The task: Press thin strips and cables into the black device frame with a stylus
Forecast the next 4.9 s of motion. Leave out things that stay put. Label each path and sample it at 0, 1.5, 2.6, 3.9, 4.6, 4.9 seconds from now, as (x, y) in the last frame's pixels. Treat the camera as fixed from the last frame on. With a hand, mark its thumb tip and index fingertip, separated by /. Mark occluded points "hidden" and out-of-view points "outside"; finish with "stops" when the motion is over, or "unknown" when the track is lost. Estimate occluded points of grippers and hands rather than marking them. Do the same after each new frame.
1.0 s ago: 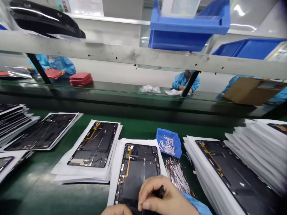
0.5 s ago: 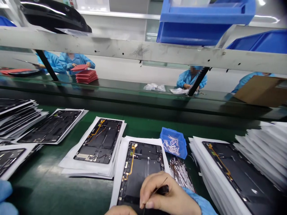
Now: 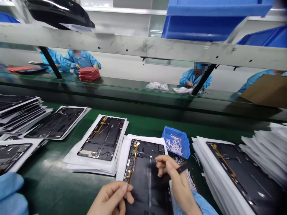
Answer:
black tweezer-like stylus: (176, 172) (155, 195) (150, 199) (146, 194) stops
right hand: (164, 161)/(154, 163) (136, 187)/(131, 187) (131, 192)/(125, 191) (132, 188)/(125, 191) (130, 188)/(124, 192) (130, 187)/(123, 193)

